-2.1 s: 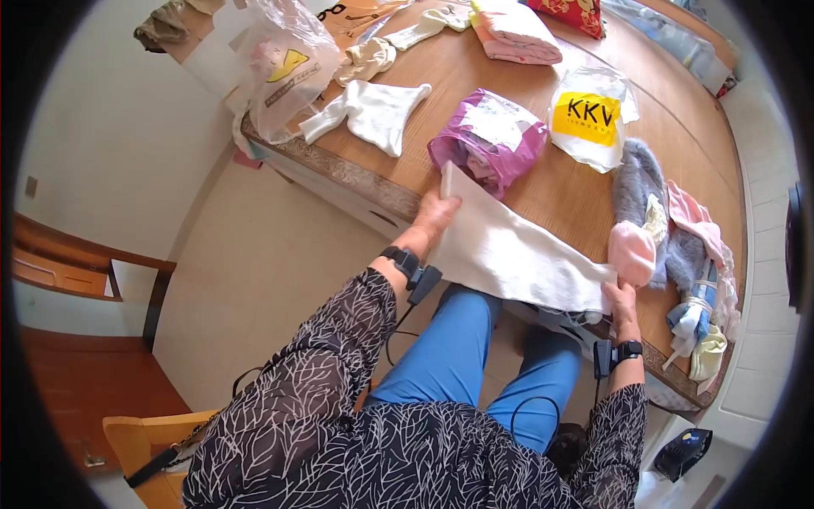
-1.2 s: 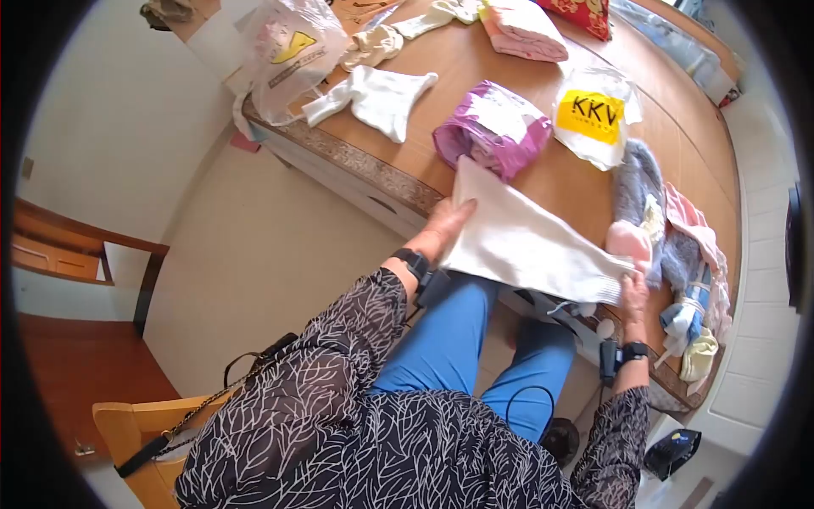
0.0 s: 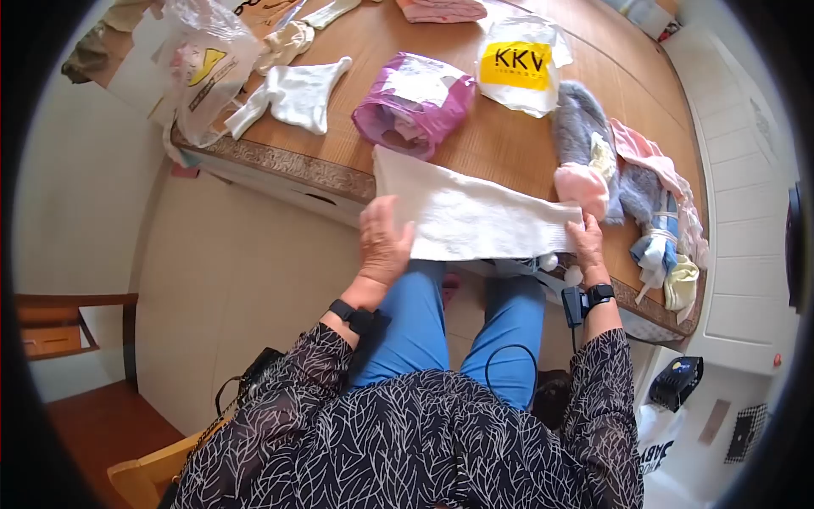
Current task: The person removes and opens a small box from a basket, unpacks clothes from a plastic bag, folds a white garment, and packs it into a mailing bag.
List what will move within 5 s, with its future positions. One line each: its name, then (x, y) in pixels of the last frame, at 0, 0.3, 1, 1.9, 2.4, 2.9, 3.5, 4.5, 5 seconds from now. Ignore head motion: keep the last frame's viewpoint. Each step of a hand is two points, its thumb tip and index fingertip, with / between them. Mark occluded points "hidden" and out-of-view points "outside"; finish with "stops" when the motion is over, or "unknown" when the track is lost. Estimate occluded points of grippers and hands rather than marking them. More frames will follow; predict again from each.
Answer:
white knit garment: (468, 216) (455, 212) (438, 207) (432, 191) (434, 209) (435, 204) (416, 200) (423, 201) (420, 195)
left hand: (413, 226)/(403, 202) (506, 226)/(505, 215) (479, 208)/(480, 207) (522, 199)/(524, 195) (505, 214)/(503, 209) (480, 215)/(474, 214) (470, 212)/(464, 194) (463, 245)/(466, 209) (454, 269)/(461, 220)
right hand: (569, 221)/(575, 211) (559, 201)/(562, 190) (532, 276)/(541, 244) (500, 232)/(478, 235) (502, 263)/(509, 258) (515, 224)/(529, 211) (474, 202)/(476, 178) (477, 200)/(479, 179) (477, 196)/(482, 175)

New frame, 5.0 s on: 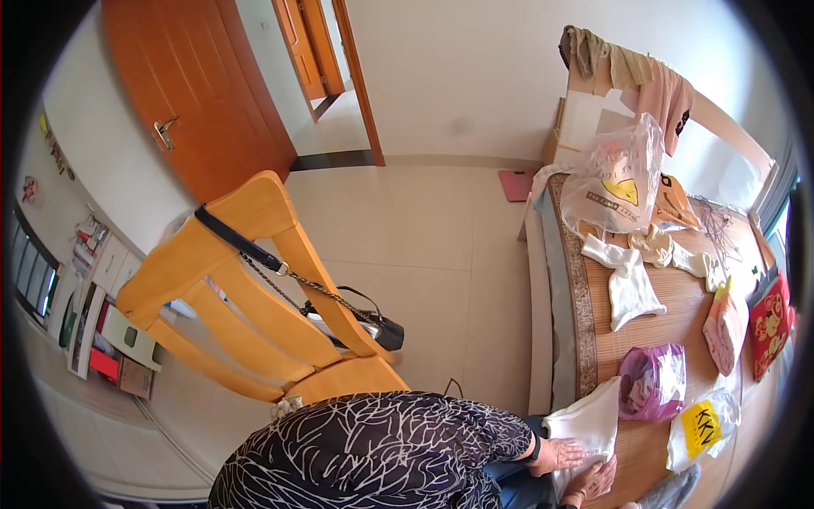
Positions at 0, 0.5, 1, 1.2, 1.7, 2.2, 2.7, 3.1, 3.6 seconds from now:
white knit garment: (590, 424) (588, 426) (589, 432) (589, 432) (585, 436) (586, 435) (589, 437) (587, 451) (597, 467)
left hand: (537, 472)/(580, 460) (537, 471)/(580, 461) (539, 471)/(578, 460) (555, 471)/(586, 453) (574, 421)/(570, 405) (568, 426)/(570, 419) (582, 426)/(589, 415) (594, 422)/(598, 416) (575, 427)/(582, 426)
right hand: (601, 462)/(615, 457) (600, 463)/(615, 456) (598, 463)/(615, 456) (598, 463)/(614, 456) (598, 463)/(614, 456) (599, 463)/(614, 456) (598, 468)/(614, 464) (598, 476)/(608, 477) (604, 498)/(621, 493)

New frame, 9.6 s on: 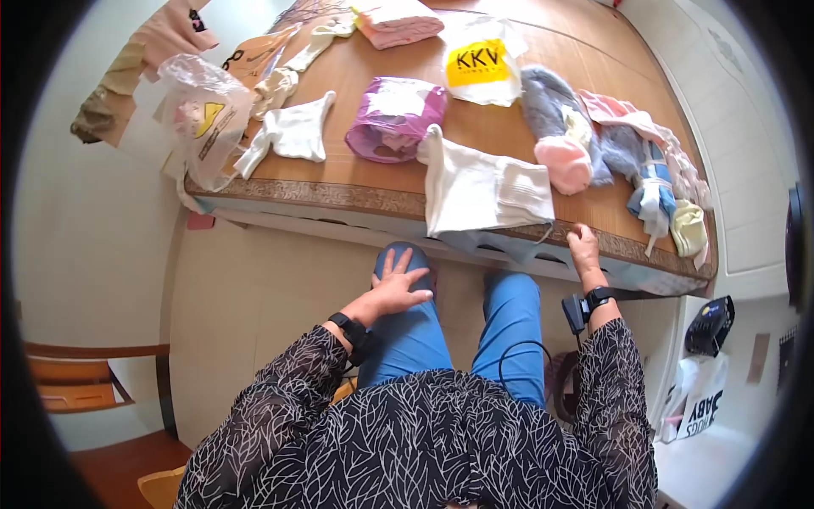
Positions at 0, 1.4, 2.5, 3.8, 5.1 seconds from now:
white knit garment: (483, 191) (467, 197) (460, 206) (487, 194) (444, 203)
left hand: (429, 300)/(425, 271) (431, 181)/(424, 183) (418, 194)/(426, 199) (490, 183)/(483, 181) (433, 200)/(445, 189)
right hand: (569, 230)/(572, 222) (479, 207)/(490, 171) (466, 218)/(464, 197) (504, 224)/(498, 208) (447, 205)/(447, 194)

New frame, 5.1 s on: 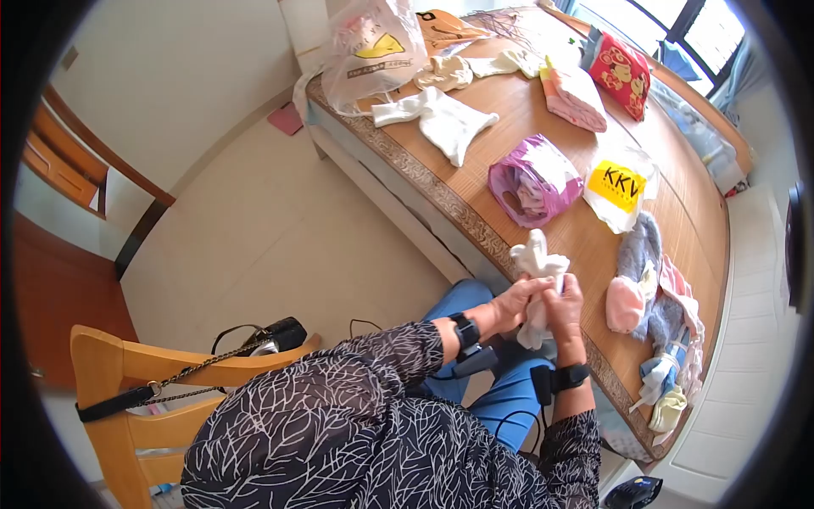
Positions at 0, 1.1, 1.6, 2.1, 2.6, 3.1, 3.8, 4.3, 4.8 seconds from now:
white knit garment: (538, 280) (473, 299) (472, 306) (474, 307) (475, 306) (477, 312) (488, 312) (503, 297) (551, 307)
purple mailing bag with white label: (535, 181) (538, 185) (543, 219) stops
left hand: (549, 280)/(555, 275) (464, 283)/(476, 284) (465, 290)/(477, 291) (467, 292)/(478, 292) (471, 291)/(483, 291) (472, 294)/(482, 295) (486, 301)/(497, 294) (503, 276)/(520, 275) (554, 298)/(574, 293)
right hand: (546, 286)/(551, 278) (574, 198)/(578, 197) (555, 265)/(559, 258) (535, 241)/(551, 226) (551, 244)/(555, 237) (553, 221)/(555, 218) (541, 229)/(540, 225) (558, 260)/(568, 256) (571, 242)/(572, 238)

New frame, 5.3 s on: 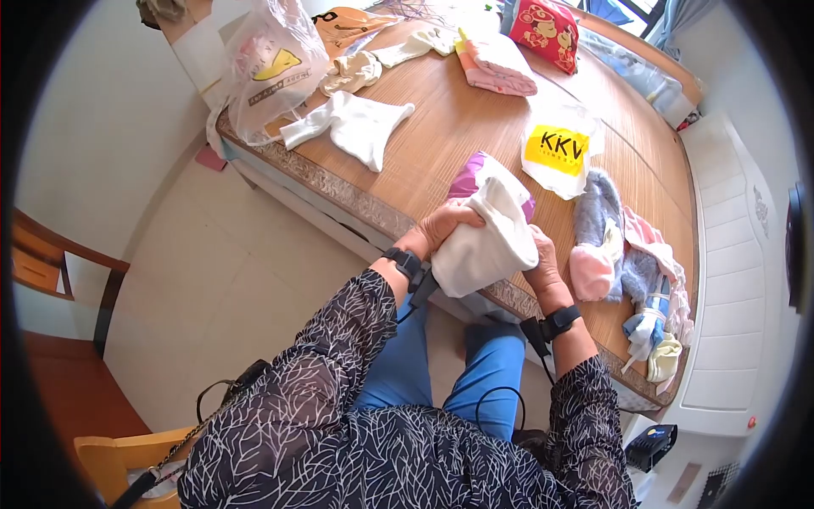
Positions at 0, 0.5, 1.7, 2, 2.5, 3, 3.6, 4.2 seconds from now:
white knit garment: (486, 244) (471, 275) (488, 250) (486, 256) (481, 269) (440, 321) (431, 326) (429, 328)
purple mailing bag with white label: (483, 178) (490, 203) (491, 188) (492, 192) (485, 201) (439, 255) stops
left hand: (481, 223)/(497, 214) (477, 264)/(487, 248) (489, 231)/(502, 220) (499, 234)/(503, 226) (488, 217)/(487, 201) (441, 265)/(439, 244) (446, 286)/(445, 259) (437, 285)/(436, 269)
right hand: (512, 240)/(511, 232) (519, 229)/(515, 230) (520, 239)/(514, 230) (523, 237)/(522, 231) (507, 253)/(507, 245) (470, 312)/(471, 305) (472, 309)/(472, 300) (466, 314)/(465, 308)

